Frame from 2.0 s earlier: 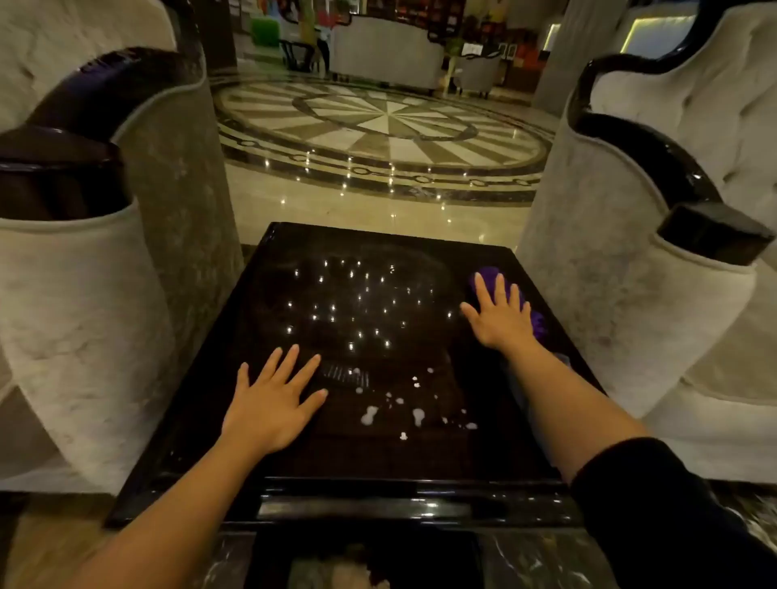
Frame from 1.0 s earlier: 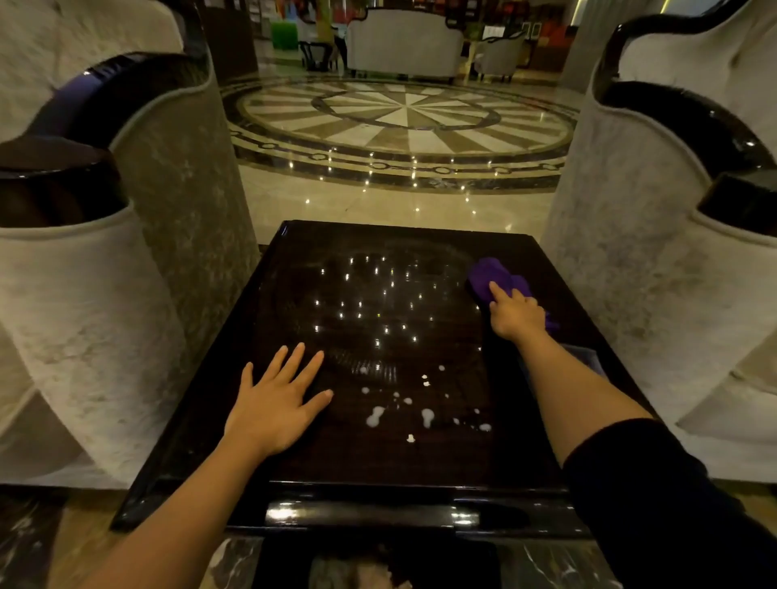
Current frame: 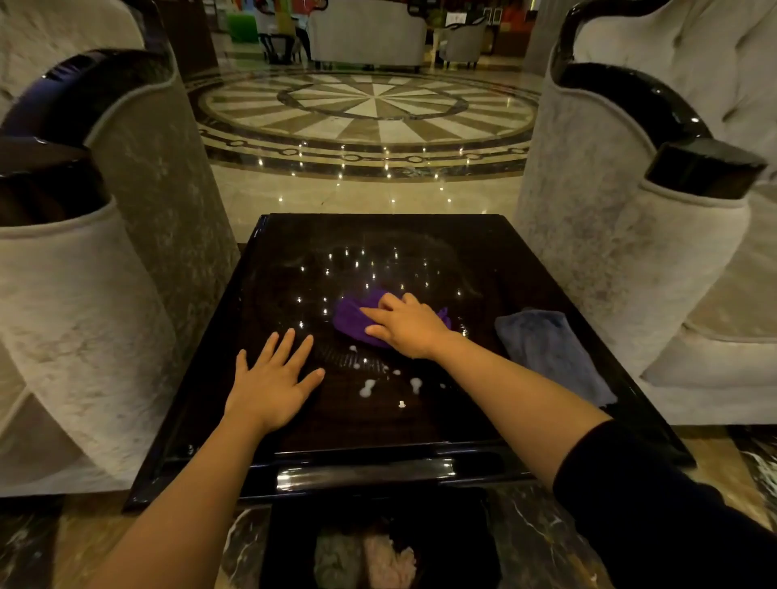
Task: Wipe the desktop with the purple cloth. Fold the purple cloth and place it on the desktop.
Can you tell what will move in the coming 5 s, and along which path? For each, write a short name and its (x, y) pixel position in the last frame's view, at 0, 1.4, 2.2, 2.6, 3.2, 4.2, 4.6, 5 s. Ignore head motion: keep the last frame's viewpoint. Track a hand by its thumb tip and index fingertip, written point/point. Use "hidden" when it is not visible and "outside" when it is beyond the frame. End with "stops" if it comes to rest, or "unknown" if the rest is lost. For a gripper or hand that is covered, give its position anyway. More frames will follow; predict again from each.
purple cloth: (379, 319) (454, 339) (450, 349) (412, 401) (343, 543) (378, 502) (395, 506) (382, 539)
left hand: (320, 367)/(307, 330) (320, 366)/(307, 331) (320, 366)/(306, 330) (320, 367)/(306, 332) (301, 364)/(291, 337) (341, 464)/(344, 443) (353, 468)/(347, 459) (329, 478)/(353, 452)
right hand: (366, 326)/(362, 304) (455, 296)/(452, 272) (448, 334)/(445, 317) (406, 387)/(402, 360) (348, 496)/(333, 464) (441, 423)/(433, 419) (449, 421)/(443, 411) (443, 459)/(439, 457)

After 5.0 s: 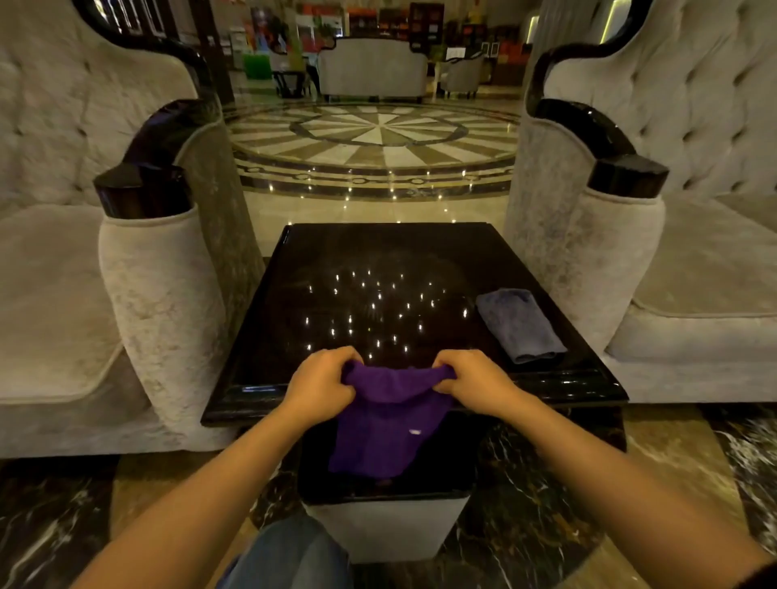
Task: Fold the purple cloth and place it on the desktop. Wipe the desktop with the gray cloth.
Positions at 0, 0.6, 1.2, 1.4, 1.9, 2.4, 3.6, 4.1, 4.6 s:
purple cloth: (386, 417) (397, 381) (399, 270) (402, 348) (400, 344) (383, 346) (481, 256) (485, 261) (485, 261)
left hand: (349, 390)/(366, 374) (368, 355)/(361, 350) (358, 277)/(354, 265) (365, 350)/(357, 341) (365, 330)/(354, 313) (353, 315)/(359, 308) (361, 305)/(355, 288) (349, 316)/(344, 295) (329, 339)/(326, 317)
right hand: (430, 381)/(427, 379) (430, 341)/(435, 330) (441, 261)/(443, 250) (442, 341)/(440, 333) (429, 332)/(427, 314) (400, 360)/(377, 337) (478, 261)/(487, 248) (487, 305)/(494, 282) (494, 316)/(498, 297)

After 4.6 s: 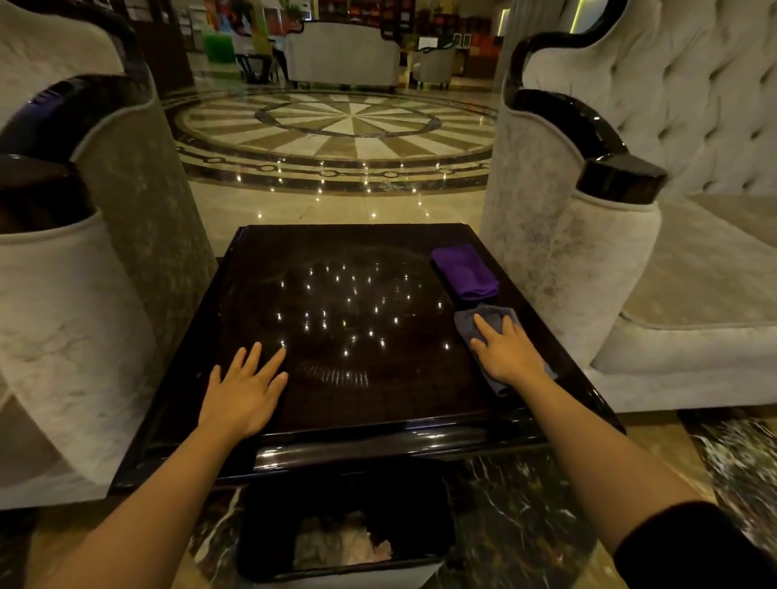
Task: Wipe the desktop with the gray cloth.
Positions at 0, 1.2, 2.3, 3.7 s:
gray cloth: (498, 344) (381, 350) (345, 325) (500, 336)
right hand: (475, 336)/(479, 312) (393, 339)/(365, 322) (329, 330)/(318, 309) (495, 333)/(493, 310)

